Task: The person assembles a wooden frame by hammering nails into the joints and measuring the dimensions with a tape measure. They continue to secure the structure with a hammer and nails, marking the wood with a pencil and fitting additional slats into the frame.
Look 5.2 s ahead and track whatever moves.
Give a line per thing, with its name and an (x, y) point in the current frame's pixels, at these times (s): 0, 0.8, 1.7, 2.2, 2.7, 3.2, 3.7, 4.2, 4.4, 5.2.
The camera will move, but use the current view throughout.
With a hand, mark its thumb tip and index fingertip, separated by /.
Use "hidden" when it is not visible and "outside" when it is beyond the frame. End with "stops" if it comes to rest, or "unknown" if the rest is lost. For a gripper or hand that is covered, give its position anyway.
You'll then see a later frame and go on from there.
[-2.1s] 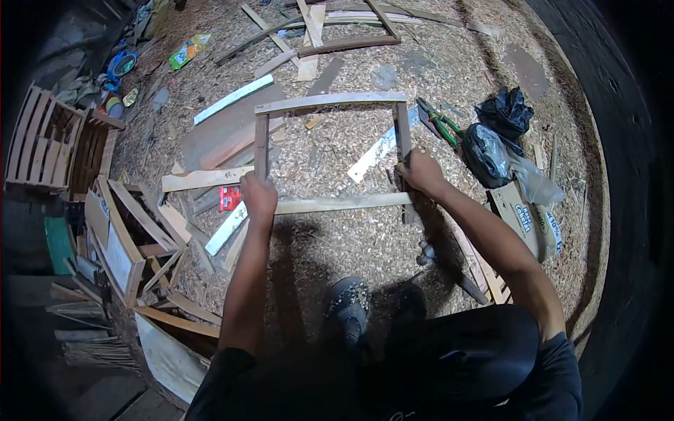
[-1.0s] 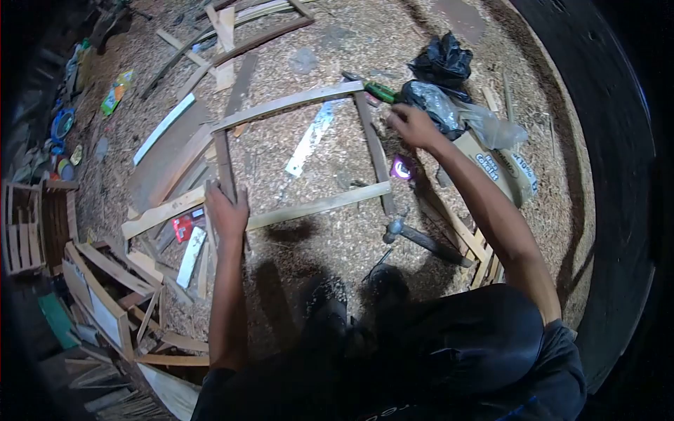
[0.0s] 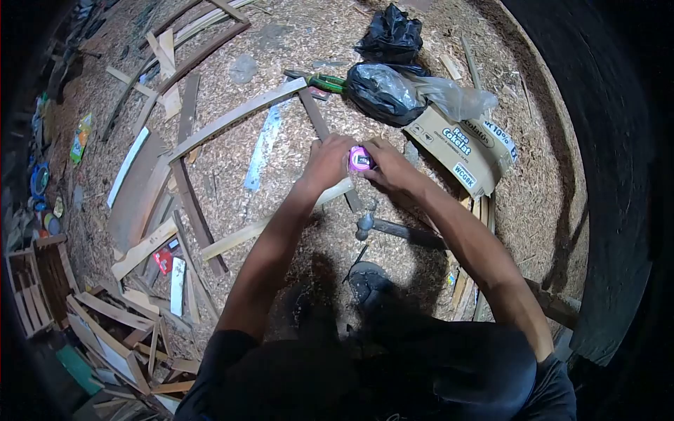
pink and blue tape measure: (360, 159) (286, 190) (315, 181) (334, 177) (377, 186) (374, 191) (372, 194) (368, 109) (325, 79) (302, 70)
left hand: (351, 157)/(357, 144) (272, 187)/(279, 187) (150, 152)/(150, 157) (168, 153)/(168, 156) (167, 150)/(167, 154) (166, 151)/(166, 152) (164, 151)/(166, 158) (148, 208)/(154, 216) (191, 256)/(195, 255) (205, 257)/(208, 260)
right hand: (364, 172)/(361, 147) (293, 208)/(273, 183) (314, 191)/(290, 166) (327, 184)/(309, 164) (364, 193)/(365, 182) (366, 197)/(364, 182) (367, 198)/(365, 182) (363, 115)/(361, 100) (329, 74)/(329, 67) (305, 71)/(303, 66)

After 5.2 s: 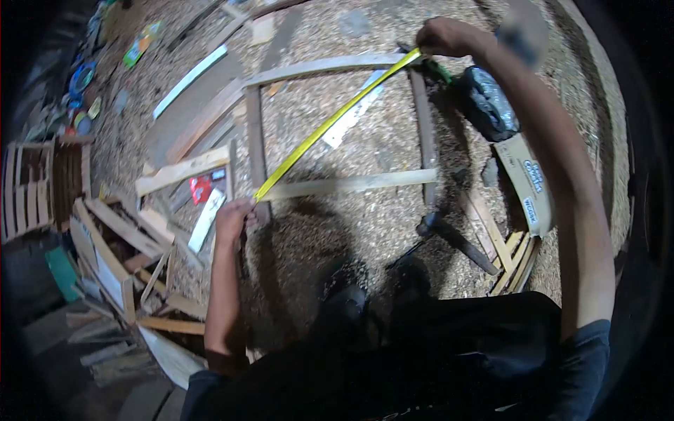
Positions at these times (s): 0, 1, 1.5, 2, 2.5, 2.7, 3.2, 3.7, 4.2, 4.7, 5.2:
pink and blue tape measure: (427, 48) (433, 42) (431, 44) (418, 49) (419, 43) (428, 41) (432, 42) (432, 42) (447, 86) (478, 166) (493, 162)
left hand: (252, 199)/(253, 203) (249, 200)/(251, 204) (250, 199)/(251, 207) (250, 196)/(253, 204) (245, 198)/(247, 197) (247, 199)/(248, 197) (246, 197)/(247, 196) (247, 198)/(248, 196) (224, 186)/(227, 183) (320, 182)/(321, 179) (291, 224)/(297, 169)
right hand: (426, 51)/(424, 45) (430, 47)/(422, 43) (432, 47)/(427, 42) (430, 44)/(424, 38) (426, 41)/(419, 36) (429, 44)/(425, 40) (431, 48)/(424, 43) (431, 48)/(424, 42) (450, 86)/(433, 61) (471, 170)/(480, 154) (431, 209)/(426, 164)

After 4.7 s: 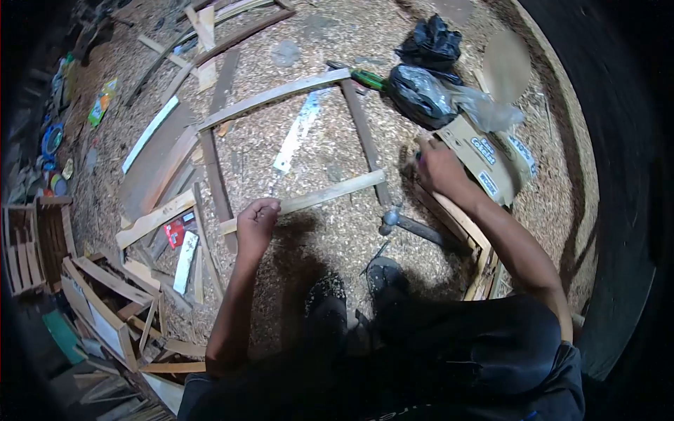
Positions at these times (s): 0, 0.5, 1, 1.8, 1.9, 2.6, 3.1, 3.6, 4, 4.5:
pink and blue tape measure: (422, 156) (435, 148) (435, 148) (435, 148) (435, 148) (424, 143) (372, 175) (293, 142) (346, 60) (363, 48)
left hand: (275, 205)/(277, 202) (259, 250)/(253, 198) (246, 242)/(242, 203) (239, 252)/(239, 206) (238, 252)/(240, 207) (247, 237)/(242, 194) (330, 200)/(328, 182) (226, 223)/(232, 221) (216, 226)/(218, 225) (217, 228)/(219, 232)
right hand: (415, 161)/(421, 144) (386, 207)/(370, 167) (385, 202)/(371, 169) (387, 207)/(370, 171) (386, 206)/(370, 170) (412, 163)/(411, 134) (375, 193)/(365, 166) (294, 154)/(287, 139) (358, 62)/(350, 57) (365, 56)/(358, 50)

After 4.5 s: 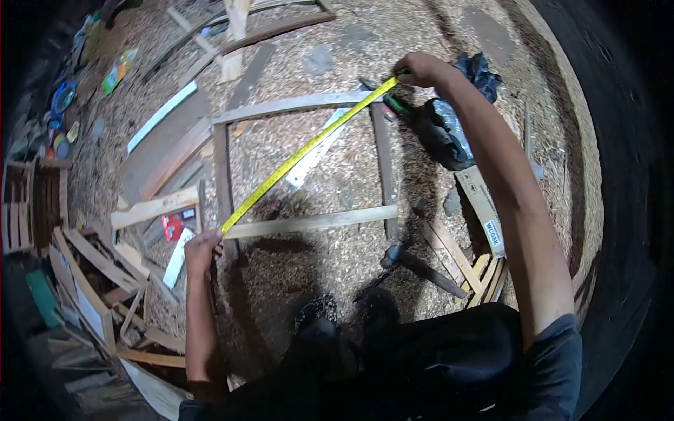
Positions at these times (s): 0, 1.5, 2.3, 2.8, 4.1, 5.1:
pink and blue tape measure: (403, 75) (426, 87) (447, 195) (427, 226) (425, 228) (447, 212)
left hand: (218, 232)/(218, 235) (154, 184)/(159, 193) (210, 113)/(208, 123) (210, 113)/(211, 118) (210, 113)/(210, 118) (317, 214)/(312, 200)
right hand: (402, 81)/(396, 74) (425, 93)/(423, 81) (440, 198)/(443, 190) (420, 226)/(424, 221) (419, 228)/(425, 220) (439, 218)/(452, 206)

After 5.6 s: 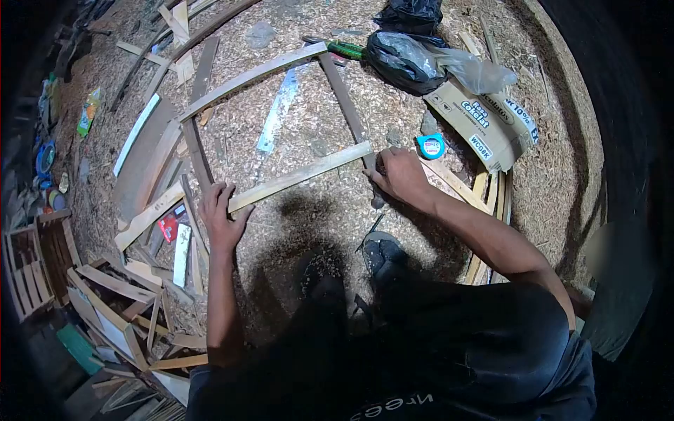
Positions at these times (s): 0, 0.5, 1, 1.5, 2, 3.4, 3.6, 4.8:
left hand: (251, 208)/(231, 186) (290, 182)/(276, 156) (398, 158)/(403, 129) (392, 53)/(391, 48) (386, 58)/(388, 49) (370, 137)/(372, 131) (364, 138)/(364, 133) (368, 140)/(365, 135)
right hand: (371, 173)/(387, 163) (410, 176)/(418, 170) (433, 174)/(442, 163) (406, 57)/(402, 52) (398, 53)/(397, 51) (380, 143)/(375, 144) (387, 151)/(384, 147) (401, 177)/(403, 168)

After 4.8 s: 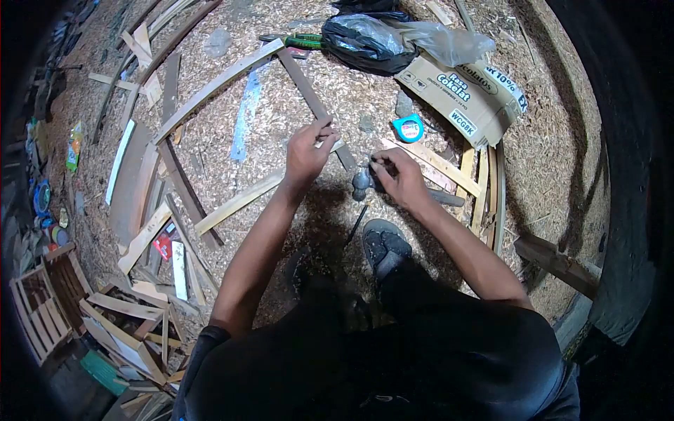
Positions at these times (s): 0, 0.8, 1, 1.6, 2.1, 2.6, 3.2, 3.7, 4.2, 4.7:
rectangular wooden frame: (245, 137) (245, 137) (245, 137) (245, 137) (245, 137) (242, 136) (241, 137) (238, 140) (239, 143) (232, 143)
ball-peen hammer: (402, 191) (388, 151) (369, 145) (383, 157) (383, 167) (389, 182) (389, 182) (389, 182) (389, 182) (375, 178)
gray stone: (403, 104) (403, 104) (403, 104) (403, 104) (403, 104) (401, 103) (353, 137) (340, 154) (337, 169) (331, 169)
left hand: (335, 134)/(332, 128) (335, 137)/(331, 135) (333, 139)/(331, 135) (336, 139)/(333, 135) (337, 139)/(333, 134) (344, 156)/(335, 130) (333, 154)/(330, 132) (330, 159)/(327, 138) (329, 167)/(326, 146) (332, 157)/(326, 144)
right hand: (376, 167)/(378, 156) (394, 165)/(392, 155) (379, 156)/(378, 147) (390, 172)/(393, 159) (384, 154)/(389, 134) (396, 112)/(408, 98) (357, 146)/(359, 120) (349, 158)/(346, 144) (344, 163)/(337, 152) (379, 179)/(390, 154)

